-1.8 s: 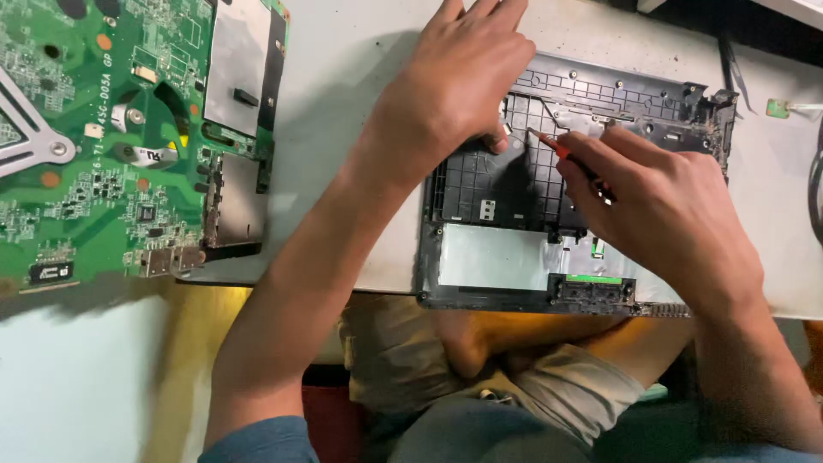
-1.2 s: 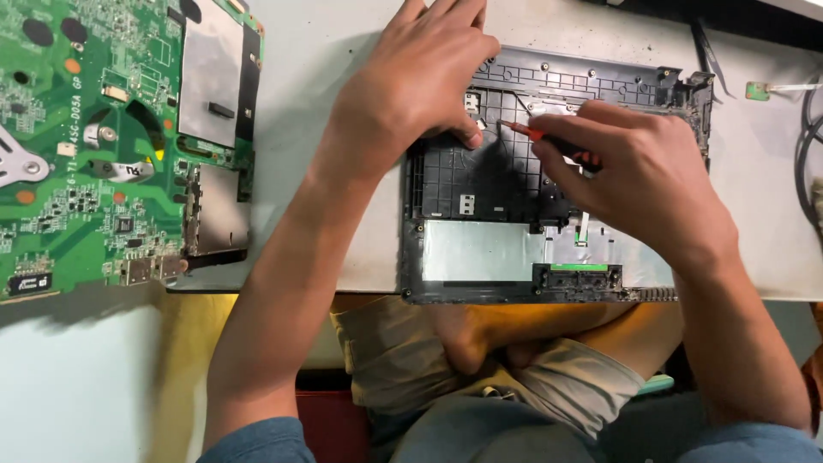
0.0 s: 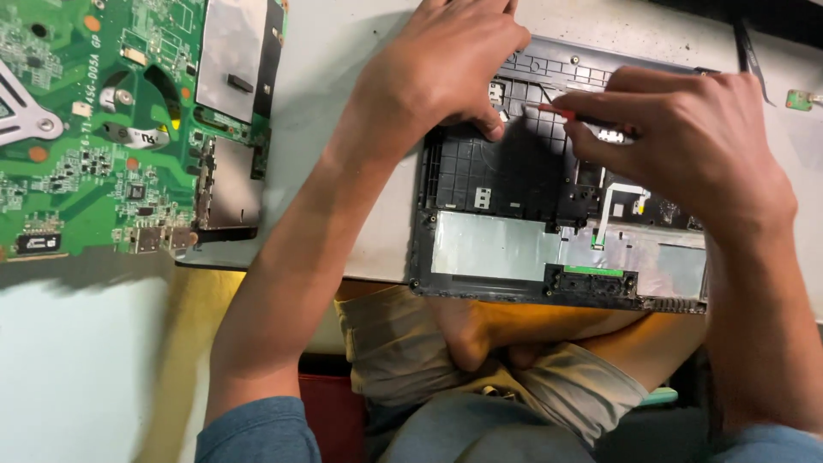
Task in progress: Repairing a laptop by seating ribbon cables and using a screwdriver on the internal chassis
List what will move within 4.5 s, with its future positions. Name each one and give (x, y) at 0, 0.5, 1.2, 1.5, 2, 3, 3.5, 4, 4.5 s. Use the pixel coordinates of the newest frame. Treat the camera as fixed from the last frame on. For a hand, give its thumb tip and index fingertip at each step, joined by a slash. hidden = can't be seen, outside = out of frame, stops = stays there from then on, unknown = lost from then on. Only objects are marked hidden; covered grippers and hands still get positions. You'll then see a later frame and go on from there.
red and black handled screwdriver: (574, 117) (576, 113) (564, 112) (558, 120) (570, 131) (568, 128) (556, 131) (568, 129) (553, 131)
right hand: (563, 122)/(557, 94) (565, 117)/(556, 91) (548, 120)/(540, 95) (545, 140)/(535, 104) (566, 145)/(552, 114) (554, 132)/(549, 108) (542, 146)/(536, 108) (559, 130)/(555, 110) (543, 148)/(536, 111)

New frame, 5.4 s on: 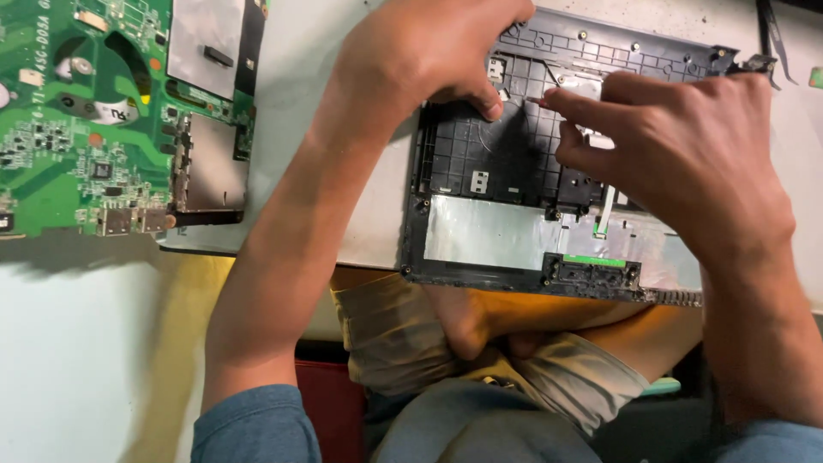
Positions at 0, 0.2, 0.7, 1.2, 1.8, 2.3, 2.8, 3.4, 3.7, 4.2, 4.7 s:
red and black handled screwdriver: (561, 111) (563, 122) (567, 125) (565, 119) (557, 129) (566, 129) (552, 111) (544, 126) (567, 159) (550, 128) (546, 140)
left hand: (490, 118)/(505, 36) (491, 120)/(496, 38) (490, 120)/(496, 36) (489, 118)/(506, 45) (496, 109)/(526, 15) (499, 109)/(522, 27) (494, 102)/(521, 6) (492, 97)/(520, 8) (493, 98)/(515, 5) (493, 96)/(520, 4) (496, 94)/(465, 63)
right hand: (551, 134)/(547, 96) (548, 151)/(547, 104) (556, 147)/(550, 105) (560, 131)/(543, 94) (552, 125)/(537, 102) (563, 134)/(551, 99) (535, 114)/(510, 93) (524, 137)/(507, 104) (561, 173)/(541, 134) (553, 133)/(534, 103) (551, 148)/(532, 117)

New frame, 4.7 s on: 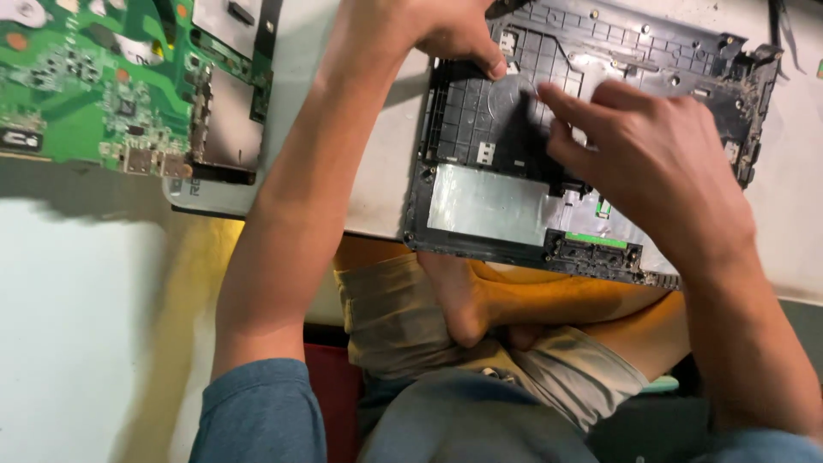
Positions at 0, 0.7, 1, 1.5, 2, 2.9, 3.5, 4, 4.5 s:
red and black handled screwdriver: (553, 113) (549, 107) (555, 114) (551, 105) (556, 116) (657, 95) (724, 81) (766, 67) (786, 75)
left hand: (505, 74)/(477, 44) (504, 73)/(472, 40) (504, 71)/(476, 36) (502, 73)/(479, 34) (504, 74)/(490, 23) (508, 73)/outside (538, 114)/outside (524, 50)/outside (598, 1)/(520, 1)
right hand: (557, 121)/(540, 91) (556, 115)/(542, 99) (560, 126)/(549, 92) (555, 121)/(543, 86) (551, 126)/(544, 92) (552, 134)/(551, 96) (713, 69)/(708, 39) (754, 65)/(766, 28) (774, 67)/(802, 14)

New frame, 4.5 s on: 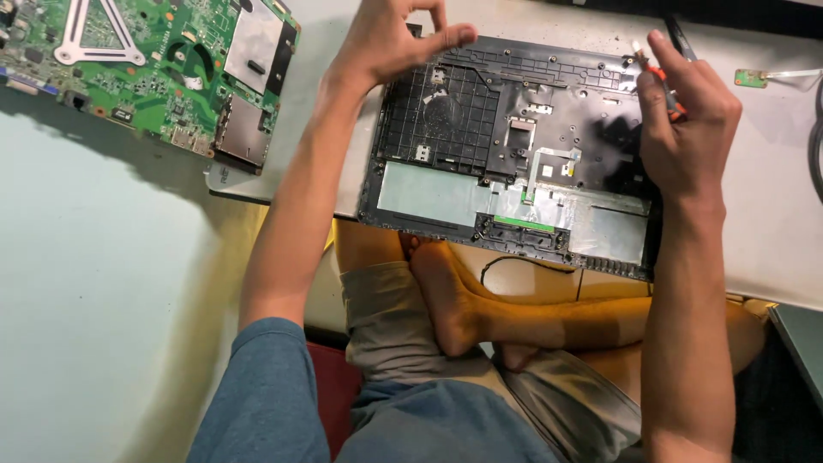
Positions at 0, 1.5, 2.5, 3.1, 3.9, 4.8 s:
red and black handled screwdriver: (658, 81) (466, 113) (466, 115) (463, 113) (465, 114) (487, 129)
left hand: (475, 38)/(433, 46) (450, 108)/(469, 37) (444, 99)/(462, 52) (450, 106)/(469, 28) (447, 102)/(469, 29) (454, 87)/(465, 38)
right hand: (648, 76)/(651, 35) (476, 127)/(462, 101) (475, 120)/(461, 102) (475, 120)/(459, 101) (471, 118)/(459, 102) (482, 127)/(469, 112)

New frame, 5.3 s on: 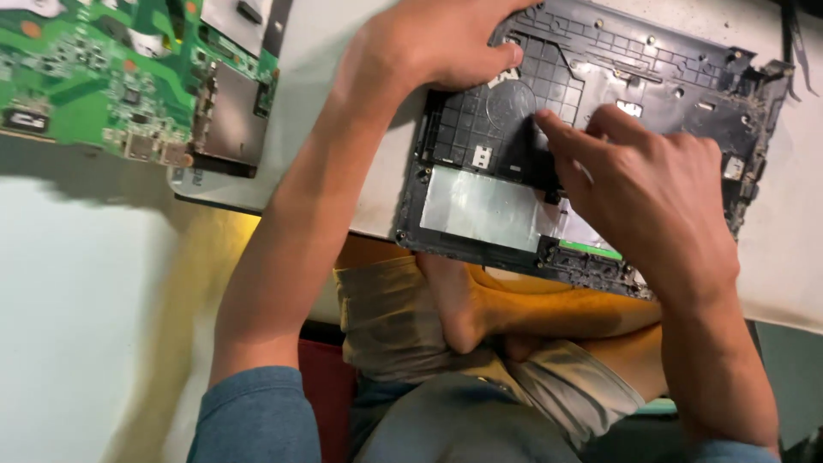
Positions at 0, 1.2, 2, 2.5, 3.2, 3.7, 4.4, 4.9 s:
left hand: (519, 55)/outside (515, 54)/(527, 13) (518, 53)/(502, 30) (521, 54)/(532, 8) (522, 52)/(484, 45) (519, 48)/(492, 52) (519, 53)/(500, 35) (523, 50)/(493, 40)
right hand: (555, 142)/(540, 113) (559, 140)/(541, 115) (553, 144)/(533, 110) (554, 145)/(534, 110) (541, 137)/(522, 100) (542, 140)/(527, 106) stops

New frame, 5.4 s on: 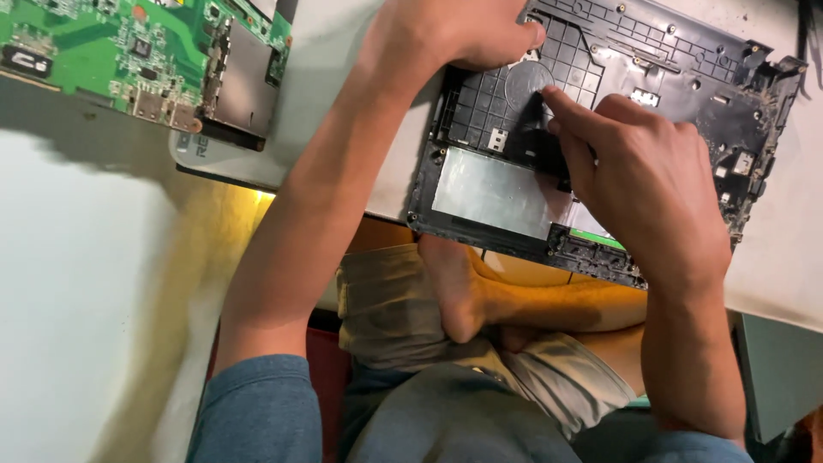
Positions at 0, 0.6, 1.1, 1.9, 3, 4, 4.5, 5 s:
left hand: (540, 34)/(508, 20) (537, 32)/(513, 20) (534, 31)/(520, 20) (531, 32)/outside (539, 31)/(515, 32) (536, 30)/(526, 19) (529, 29)/(543, 4) (534, 29)/(524, 21)
right hand: (559, 126)/(543, 92) (548, 107)/(532, 70) (550, 110)/(535, 75) (555, 132)/(540, 97) (546, 122)/(531, 87) (547, 113)/(532, 78) (547, 126)/(529, 90) (542, 125)/(526, 88)

